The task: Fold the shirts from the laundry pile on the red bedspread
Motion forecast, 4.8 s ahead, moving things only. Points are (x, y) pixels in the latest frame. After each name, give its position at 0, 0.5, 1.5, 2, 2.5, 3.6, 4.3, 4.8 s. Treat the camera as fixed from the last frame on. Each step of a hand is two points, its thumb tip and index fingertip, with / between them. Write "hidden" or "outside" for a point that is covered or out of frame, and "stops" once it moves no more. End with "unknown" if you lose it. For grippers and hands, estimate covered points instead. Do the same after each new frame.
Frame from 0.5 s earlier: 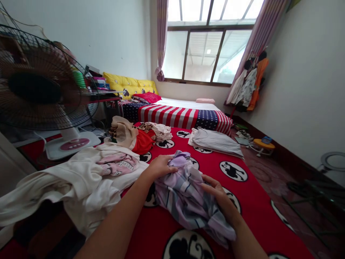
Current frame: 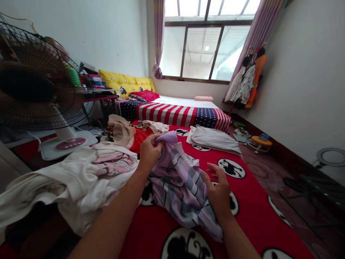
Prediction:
lilac and grey striped shirt: (179, 181) (192, 190) (180, 175) (204, 175) hidden (192, 202) (183, 179) (193, 187)
left hand: (167, 142)/(166, 138) (175, 158)/(178, 147) (181, 140)/(179, 136) (143, 133)/(142, 131) (168, 150)/(167, 143) (179, 187)/(170, 183) (170, 142)/(167, 142) (166, 179)/(174, 171)
right hand: (203, 173)/(204, 166) (220, 167)/(210, 171) (186, 190)/(185, 178) unknown

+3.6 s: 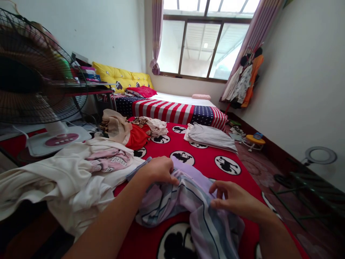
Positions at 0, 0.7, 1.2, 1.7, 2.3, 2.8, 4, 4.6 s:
lilac and grey striped shirt: (190, 198) (181, 175) (190, 184) (205, 178) (191, 183) (195, 170) (191, 166) (194, 175)
left hand: (176, 183)/(168, 180) (168, 138)/(165, 138) (163, 176)/(172, 167) (160, 130)/(156, 118) (167, 146)/(168, 146) (178, 158)/(178, 159) (165, 138)/(160, 138) (150, 152)/(154, 147)
right hand: (211, 199)/(211, 195) (196, 186)/(202, 167) (216, 169)/(214, 169) (234, 146)/(232, 140) (206, 236)/(193, 204) (233, 182)/(233, 180) (233, 189)/(227, 187) (256, 192)/(258, 190)

